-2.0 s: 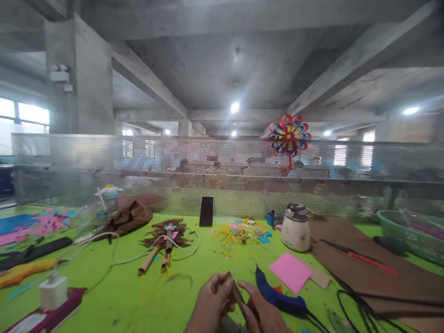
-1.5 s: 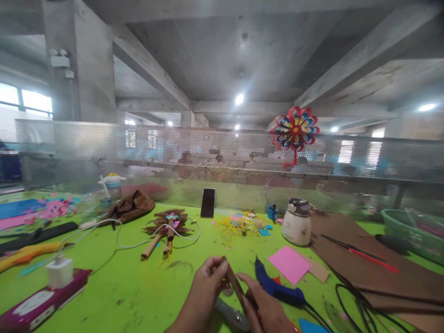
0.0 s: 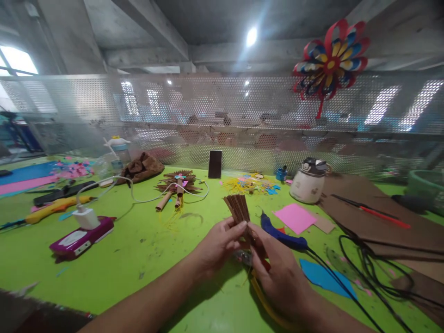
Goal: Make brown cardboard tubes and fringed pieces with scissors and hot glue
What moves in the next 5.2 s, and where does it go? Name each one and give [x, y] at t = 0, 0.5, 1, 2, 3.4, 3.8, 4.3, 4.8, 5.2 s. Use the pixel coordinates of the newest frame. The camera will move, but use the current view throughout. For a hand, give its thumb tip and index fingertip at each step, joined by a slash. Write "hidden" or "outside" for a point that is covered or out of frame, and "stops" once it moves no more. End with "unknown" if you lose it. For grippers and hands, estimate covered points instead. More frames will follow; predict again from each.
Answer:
pleated brown paper strip: [243, 220] [244, 222] [254, 234] [255, 211] [228, 284] [229, 232] [236, 231] [238, 235] [239, 237]
left hand: [247, 223]/[252, 225] [247, 226]/[253, 228] [253, 233]/[259, 243] [231, 208]/[234, 209] [241, 254]/[252, 272] [232, 211]/[234, 213] [241, 213]/[240, 215] [243, 218]/[244, 221] [244, 220]/[244, 220]
right hand: [255, 249]/[246, 226] [263, 233]/[260, 240] [274, 227]/[267, 205] [269, 222]/[266, 223] [244, 207]/[233, 200] [247, 221]/[241, 221] [240, 236]/[242, 248] [245, 237]/[247, 259] [241, 243]/[235, 244]

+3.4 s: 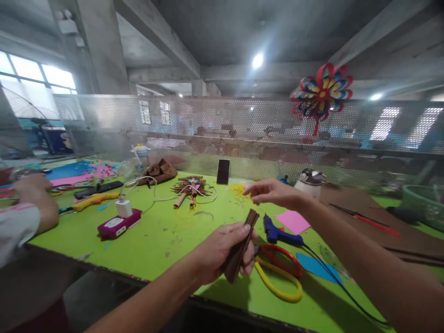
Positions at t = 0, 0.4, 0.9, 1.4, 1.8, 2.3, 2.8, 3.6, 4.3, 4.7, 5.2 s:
pleated brown paper strip: [241, 245] [240, 218] [244, 220] [246, 222] [246, 223] [247, 223] [246, 219] [241, 220] [241, 216] [219, 198] [222, 197]
left hand: [250, 226]/[257, 239] [242, 202]/[243, 204] [248, 206]/[247, 209] [250, 210]/[250, 213] [250, 211]/[251, 212] [249, 211]/[254, 210] [248, 212]/[252, 213] [242, 213]/[246, 217] [243, 214]/[246, 213] [220, 196]/[222, 195] [224, 195]/[228, 194]
right hand: [250, 200]/[242, 196] [253, 213]/[248, 214] [247, 223]/[249, 234] [251, 223]/[253, 240] [248, 227]/[243, 229] [249, 226]/[241, 225] [251, 224]/[243, 231] [247, 230]/[241, 233] [249, 229]/[244, 232] [263, 221]/[255, 222] [239, 240]/[231, 231]

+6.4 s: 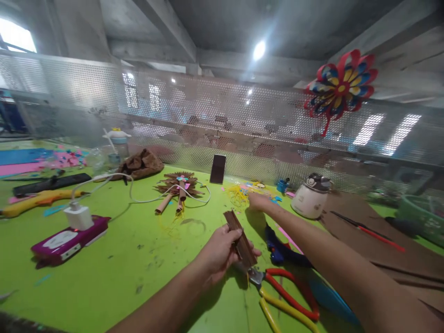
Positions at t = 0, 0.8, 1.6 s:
pleated brown paper strip: [240, 240] [255, 263] [247, 253]
left hand: [243, 231]/[241, 229] [258, 257]/[265, 259] [248, 246]/[251, 243]
right hand: [246, 204]/[246, 200] [270, 243]/[272, 247] [291, 307]/[301, 325]

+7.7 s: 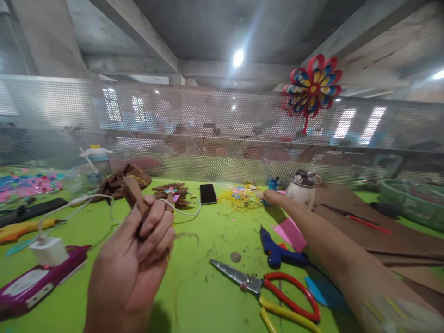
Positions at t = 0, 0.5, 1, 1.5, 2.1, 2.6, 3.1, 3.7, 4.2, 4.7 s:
pleated brown paper strip: [139, 202] [228, 250] [251, 270] [251, 264] [253, 269] [251, 270] [263, 276] [266, 296] [235, 208] [222, 203]
thin yellow string: [252, 221] [239, 212] [249, 328] [238, 320] [239, 325] [237, 325] outside outside hidden hidden
left hand: [161, 209]/[153, 214] [236, 236]/[235, 242] [266, 255]/[264, 258] [265, 252]/[264, 258] [264, 256]/[265, 262] [263, 257]/[264, 263] [275, 280]/[267, 298] [283, 312]/[266, 328] [206, 235]/[213, 246] [174, 203]/[178, 202]
right hand: [259, 201]/[259, 196] [256, 205]/[256, 213] [265, 240]/[266, 253] [263, 237]/[264, 250] [264, 249]/[266, 260] [267, 243]/[272, 260] [281, 279]/[259, 252] [279, 311]/[267, 302] [254, 233]/[252, 233] [240, 236]/[240, 236]

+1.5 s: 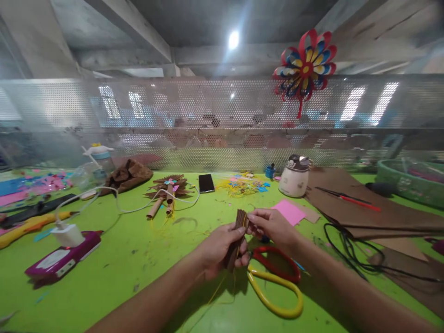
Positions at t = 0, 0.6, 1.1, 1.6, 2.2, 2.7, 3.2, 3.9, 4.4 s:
pleated brown paper strip: [237, 239] [239, 243] [237, 243] [246, 247] [243, 259] [216, 190] [198, 185] [216, 197] [224, 205]
thin yellow string: [223, 280] [224, 284] [223, 284] [208, 292] [187, 299] hidden hidden hidden hidden
left hand: [248, 228]/[249, 233] [248, 232]/[250, 237] [248, 233]/[249, 238] [257, 250]/[249, 264] [254, 269]/[239, 280] [181, 209]/[190, 219] [153, 185]/[160, 185] [214, 197]/[223, 204] [234, 211]/[238, 214]
right hand: [248, 215]/[249, 227] [248, 225]/[251, 235] [251, 220]/[257, 235] [261, 249]/[242, 228] [253, 270]/[245, 265] [231, 209]/[232, 211] [212, 210]/[215, 211] [226, 212]/[228, 210] [232, 225]/[229, 222]

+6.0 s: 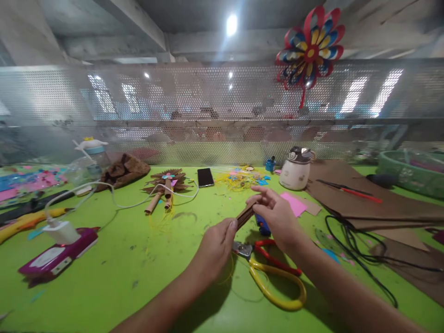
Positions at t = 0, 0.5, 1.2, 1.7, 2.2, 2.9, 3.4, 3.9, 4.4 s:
pleated brown paper strip: [244, 216] [240, 226] [241, 220] [244, 222] [234, 216] [218, 208] [219, 209] [225, 213] [226, 214]
blue hot glue gun: [263, 225] [263, 225] [263, 225] [263, 225] [263, 225] [267, 224] [286, 199] [266, 212] [267, 212]
thin yellow string: [230, 277] [229, 284] [232, 290] [231, 292] [229, 287] [225, 276] [220, 278] [222, 283] [221, 283]
left hand: [238, 222]/[242, 238] [240, 222]/[244, 240] [243, 227]/[240, 243] [244, 229]/[239, 244] [234, 220]/[232, 235] [220, 213]/[221, 222] [221, 214]/[223, 222] [228, 216]/[227, 226] [230, 216]/[229, 228]
right hand: [254, 205]/[251, 189] [252, 207]/[251, 192] [244, 210]/[243, 198] [252, 203]/[249, 202] [260, 195]/[258, 201] [285, 232]/[269, 223] [283, 207]/[276, 208] [270, 216]/[262, 238] [269, 218]/[266, 242]

